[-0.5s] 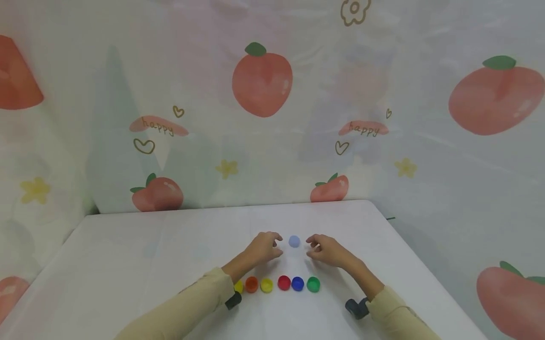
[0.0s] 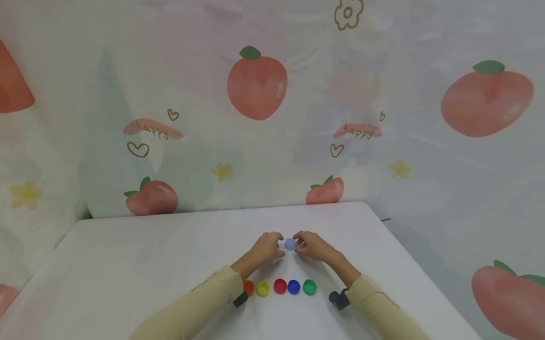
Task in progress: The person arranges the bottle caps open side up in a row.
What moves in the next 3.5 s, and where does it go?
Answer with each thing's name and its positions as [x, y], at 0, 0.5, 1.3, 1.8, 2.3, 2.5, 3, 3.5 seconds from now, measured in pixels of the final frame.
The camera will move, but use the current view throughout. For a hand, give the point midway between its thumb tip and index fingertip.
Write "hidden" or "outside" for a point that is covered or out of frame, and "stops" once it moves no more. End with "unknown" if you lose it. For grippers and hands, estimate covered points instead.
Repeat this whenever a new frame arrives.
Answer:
light blue bottle cap: [290, 244] [290, 243] [290, 245] [297, 248] [303, 251] [304, 254] [304, 254] [313, 263]
left hand: [294, 247] [293, 243] [298, 243] [303, 248] [309, 250] [310, 252] [311, 252] [312, 256]
right hand: [303, 245] [301, 245] [300, 246] [305, 250] [310, 255] [311, 257] [311, 254] [321, 264]

